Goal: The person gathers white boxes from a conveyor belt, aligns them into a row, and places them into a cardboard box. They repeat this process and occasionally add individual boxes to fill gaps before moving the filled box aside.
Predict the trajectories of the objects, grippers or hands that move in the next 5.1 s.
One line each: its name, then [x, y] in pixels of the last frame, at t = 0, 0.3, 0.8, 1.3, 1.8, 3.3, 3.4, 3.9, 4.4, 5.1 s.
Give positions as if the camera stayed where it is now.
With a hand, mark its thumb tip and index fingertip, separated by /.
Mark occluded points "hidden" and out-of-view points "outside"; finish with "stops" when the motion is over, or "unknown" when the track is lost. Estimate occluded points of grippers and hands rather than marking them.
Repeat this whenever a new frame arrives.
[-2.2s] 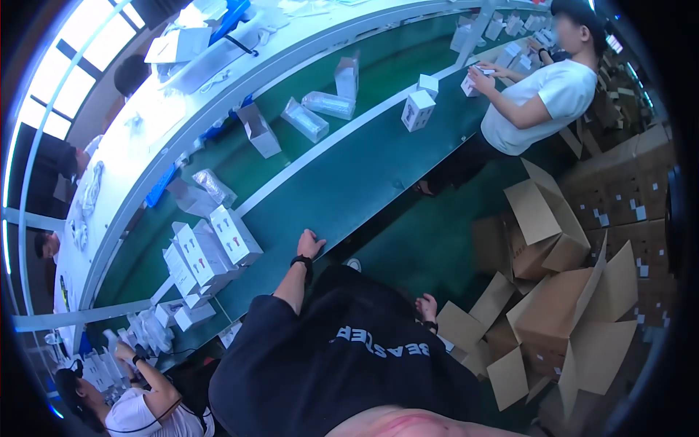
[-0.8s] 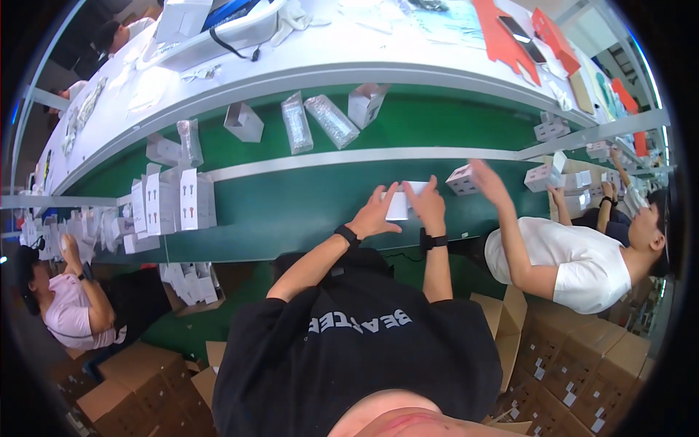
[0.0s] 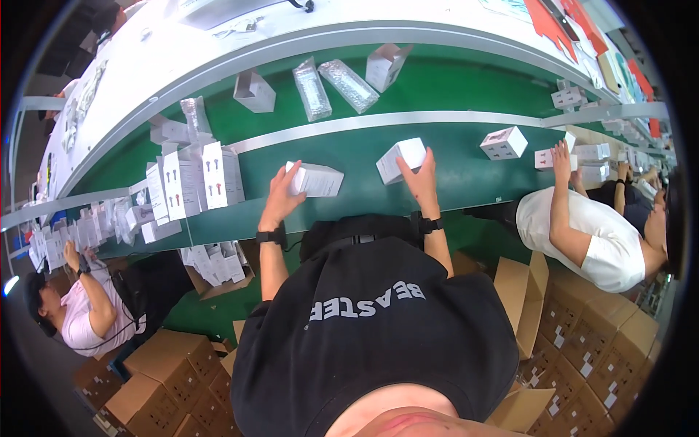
small white product box: [315, 180] [351, 192] [342, 188] [361, 177] stops
small white product box: [401, 160] [383, 175] [368, 187] [389, 172] stops
small white product box: [503, 143] [503, 143] [503, 143] [506, 147] [485, 158] [413, 165] stops
small white product box: [549, 158] [549, 158] [549, 158] [549, 158] [549, 158] [549, 158] [549, 158] [521, 151] [473, 160] [452, 163]
left hand: [305, 196]/[292, 162] [341, 205]/[354, 169] [364, 205]/[362, 170] [379, 199]/[370, 168] [394, 193]/[384, 166] [411, 167]/[407, 145] [410, 167]/[406, 146] [424, 168]/[416, 151] [427, 168]/[420, 150] [430, 162]/[428, 142]
right hand: [397, 163]/[424, 148] [387, 190]/[399, 159] [384, 202]/[383, 159] [501, 136]/[524, 130] [483, 151]/[501, 149] [444, 157]/[450, 147] [465, 155]/[475, 141] [519, 157]/[532, 140] [467, 158]/[482, 139] [458, 167]/[471, 149]

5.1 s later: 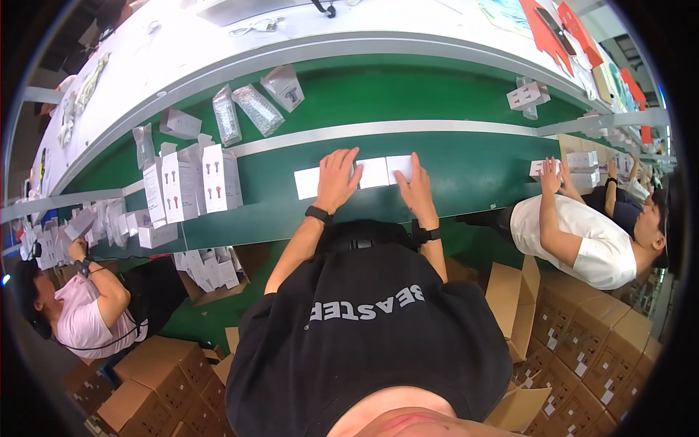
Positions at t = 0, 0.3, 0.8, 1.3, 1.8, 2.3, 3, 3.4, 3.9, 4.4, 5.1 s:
small white product box: [309, 182] [309, 182] [309, 182] [309, 182] [309, 182] [309, 182] [309, 182] [309, 182] [309, 182] [349, 177] [354, 174]
small white product box: [341, 178] [341, 178] [341, 178] [341, 178] [341, 178] [341, 178] [341, 178] [341, 178] [341, 178] [341, 178] [374, 174]
small white product box: [372, 173] [372, 173] [372, 173] [372, 173] [372, 173] [372, 173] [372, 173] [372, 173] [372, 173] [372, 173] [392, 171]
small white product box: [401, 168] [404, 168] [427, 167] stops
small white product box: [542, 168] [542, 168] [542, 168] [542, 168] [542, 168] [484, 139] [466, 156] [466, 158] [466, 148] [465, 164] [461, 171]
left hand: [361, 168]/[357, 149] [347, 162]/[343, 149] [358, 166]/[354, 164] [373, 165]/[367, 165] [382, 164]/[377, 164] [391, 162]/[385, 163] [390, 162]/[385, 160] [395, 160]/[391, 158] [393, 160]/[389, 158] [382, 187]/[381, 156] [380, 192]/[376, 159]
right hand: [399, 172]/[416, 152] [412, 154]/[418, 143] [401, 151]/[396, 143] [415, 151]/[411, 142] [433, 145]/[434, 132] [485, 142]/[499, 125] [472, 151]/[481, 148] [463, 165]/[467, 142] [464, 153]/[464, 125] [467, 179]/[465, 152] [454, 186]/[456, 158]

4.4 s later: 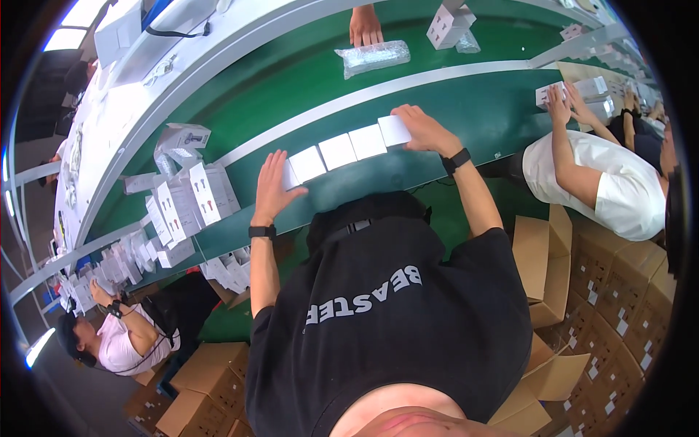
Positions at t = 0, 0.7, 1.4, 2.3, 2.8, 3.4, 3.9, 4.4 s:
small white product box: [286, 175] [283, 173] [323, 195] [380, 334] [400, 336] [400, 333] hidden hidden
small white product box: [308, 164] [308, 166] [337, 218] [369, 339] [390, 340] [389, 338] hidden hidden
small white product box: [337, 152] [339, 155] [356, 238] [356, 337] [381, 337] [379, 334] hidden hidden
small white product box: [367, 142] [371, 146] [374, 255] [342, 341] [369, 339] [368, 339] hidden hidden
small white product box: [394, 130] [392, 139] [387, 280] [335, 351] [360, 345] [357, 344] hidden hidden
left hand: [301, 181]/[287, 153] [306, 185]/[290, 155] [317, 212]/[339, 199] [368, 335]/[380, 344] [389, 334]/[398, 344] [360, 293]/[373, 296] [262, 202]/[256, 194] [262, 224]/[252, 213]
right hand: [408, 146]/[395, 116] [389, 159]/[378, 126] [371, 288]/[394, 281] [334, 352]/[346, 360] [359, 347]/[366, 356] [324, 307]/[324, 308] [313, 330]/[313, 327] [333, 261]/[341, 255]

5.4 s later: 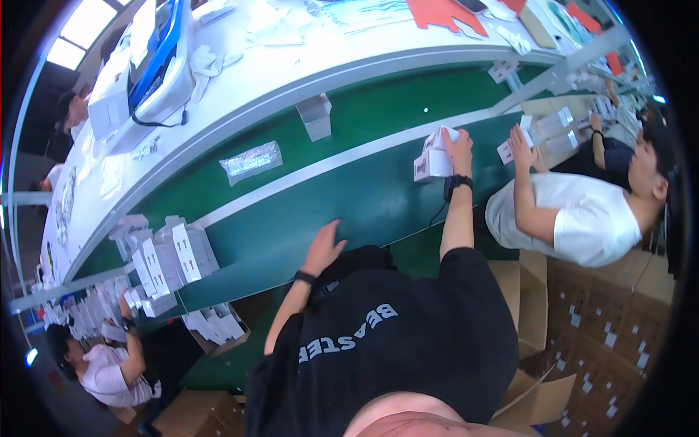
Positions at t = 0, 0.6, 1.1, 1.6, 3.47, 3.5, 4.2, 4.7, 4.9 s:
small white product box: [430, 165] [403, 208] [359, 213] [298, 224] [277, 237] stops
small white product box: [442, 140] [403, 177] [369, 186] [329, 211] [303, 229] stops
small white product box: [511, 149] [511, 149] [511, 149] [511, 149] [441, 153] [445, 154] [335, 214] [323, 221] [319, 227]
left hand: [346, 241]/[338, 219] [402, 227]/[387, 191] [362, 222]/[342, 193] [304, 240]/[302, 208] [310, 223]/[300, 209] [311, 222]/[301, 208] [311, 223]/[301, 211] stops
right hand: [443, 128]/[462, 128] [402, 164]/[415, 168] [379, 180]/[387, 173] [332, 199]/[338, 192] [442, 148]/[456, 123] [443, 154]/[456, 127] [339, 204]/[360, 188] [329, 202]/[348, 196] [330, 204]/[346, 198]

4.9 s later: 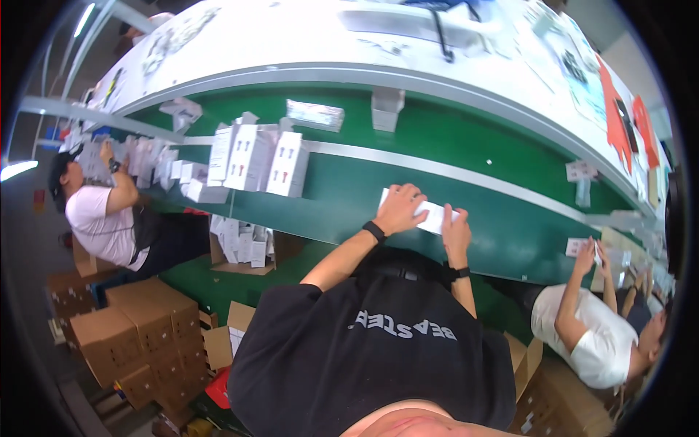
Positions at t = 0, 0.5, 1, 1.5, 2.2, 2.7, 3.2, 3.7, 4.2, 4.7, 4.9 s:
left hand: [427, 213]/[423, 200] [437, 215]/[421, 200] [435, 217]/[422, 202] [428, 213]/[420, 199] [377, 166]/[394, 167] [387, 173]/[397, 170] [398, 185]/[398, 169] [404, 189]/[401, 168] [410, 244]/[420, 188] [410, 239]/[439, 212] [409, 241]/[438, 210]

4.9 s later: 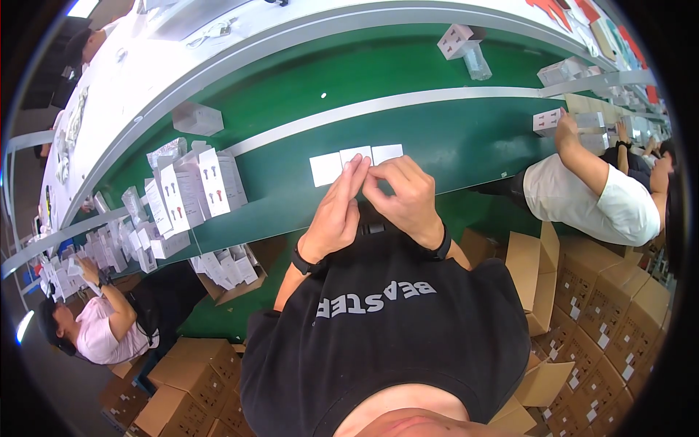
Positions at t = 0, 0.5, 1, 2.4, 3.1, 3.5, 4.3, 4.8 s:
small white product box: [548, 120] [548, 120] [548, 120] [548, 120] [548, 120] [474, 103] [408, 149] [410, 151]
left hand: [347, 201]/[351, 159] [349, 202]/[342, 152] [349, 200]/[345, 150] [352, 196]/[343, 148] [343, 178]/[333, 146] [321, 187]/[322, 172] [327, 187]/[318, 151] [333, 181]/[325, 152]
right hand: [373, 174]/[376, 173] [373, 178]/[378, 177] [376, 181]/[376, 180] [377, 185]/[381, 182] [455, 189]/[463, 190] [481, 107]/[489, 79] [407, 161]/[417, 135] [463, 133]/[472, 103]

